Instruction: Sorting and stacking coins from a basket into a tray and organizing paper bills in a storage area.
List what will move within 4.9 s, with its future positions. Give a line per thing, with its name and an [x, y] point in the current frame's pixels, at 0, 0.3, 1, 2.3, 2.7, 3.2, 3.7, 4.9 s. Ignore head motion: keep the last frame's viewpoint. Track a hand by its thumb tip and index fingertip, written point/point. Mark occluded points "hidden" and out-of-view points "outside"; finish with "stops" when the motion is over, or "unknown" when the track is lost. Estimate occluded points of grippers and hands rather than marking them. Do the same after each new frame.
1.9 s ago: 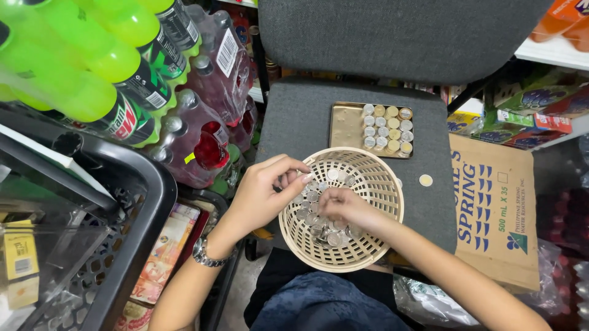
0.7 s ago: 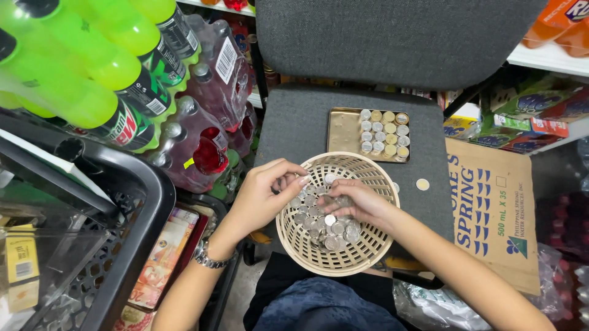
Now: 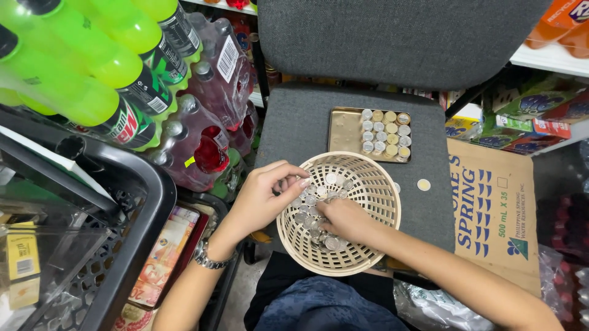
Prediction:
handful of silver coins: hidden hidden [363, 194] [431, 187] [432, 190] [434, 195] [388, 196] [376, 201]
left hand: [304, 182]/[309, 178] [304, 181]/[309, 177] [336, 202]/[338, 204] [332, 186]/[326, 183] [341, 185]/[338, 184] [388, 193]/[385, 187] [384, 176]/[380, 181] [378, 186]/[382, 176]
right hand: [323, 228]/[321, 216] [322, 219]/[328, 220] [343, 195]/[344, 197] [415, 181]/[419, 174] [390, 196]/[401, 187] [397, 196]/[412, 199] [399, 172]/[377, 172] [388, 174]/[366, 172]

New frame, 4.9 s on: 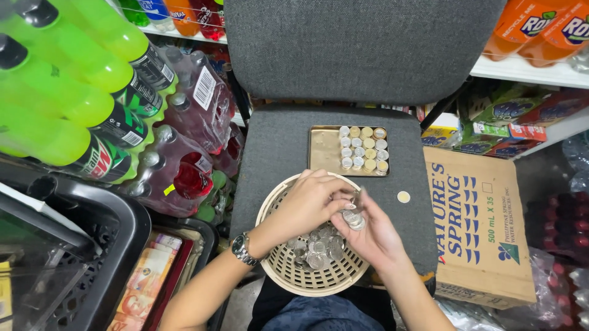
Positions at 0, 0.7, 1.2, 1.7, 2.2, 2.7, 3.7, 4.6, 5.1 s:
handful of silver coins: [352, 218] [350, 216] [410, 220] [410, 226] [405, 225] [395, 219] [379, 212] [377, 215] [369, 218]
left hand: [349, 204]/[353, 194] [353, 202]/[351, 197] [322, 222]/[326, 222] [335, 249]/[340, 232] [330, 230]/[332, 218] [327, 229]/[326, 226] [329, 240]/[332, 239] [321, 248]/[321, 245] [349, 219]/[345, 219]
right hand: [361, 190]/[341, 189] [359, 190]/[339, 185] [407, 187]/[397, 181] [408, 194]/[402, 190] [404, 195]/[400, 193] [395, 198]/[389, 195] [389, 196]/[370, 183] [384, 200]/[367, 188] [378, 202]/[360, 191]

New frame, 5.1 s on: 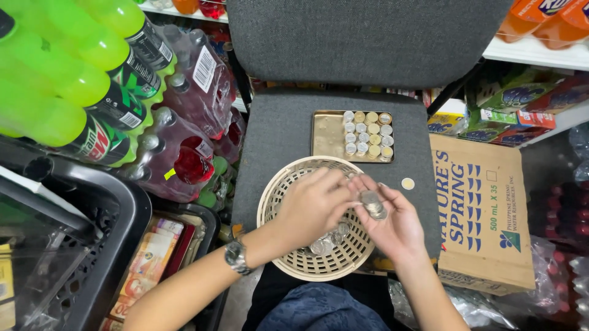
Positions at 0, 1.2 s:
handful of silver coins: [373, 204] [361, 196]
left hand: [352, 205]/[348, 205] [363, 182]/[358, 146]
right hand: [382, 188]/[364, 177] [391, 171]/[351, 162]

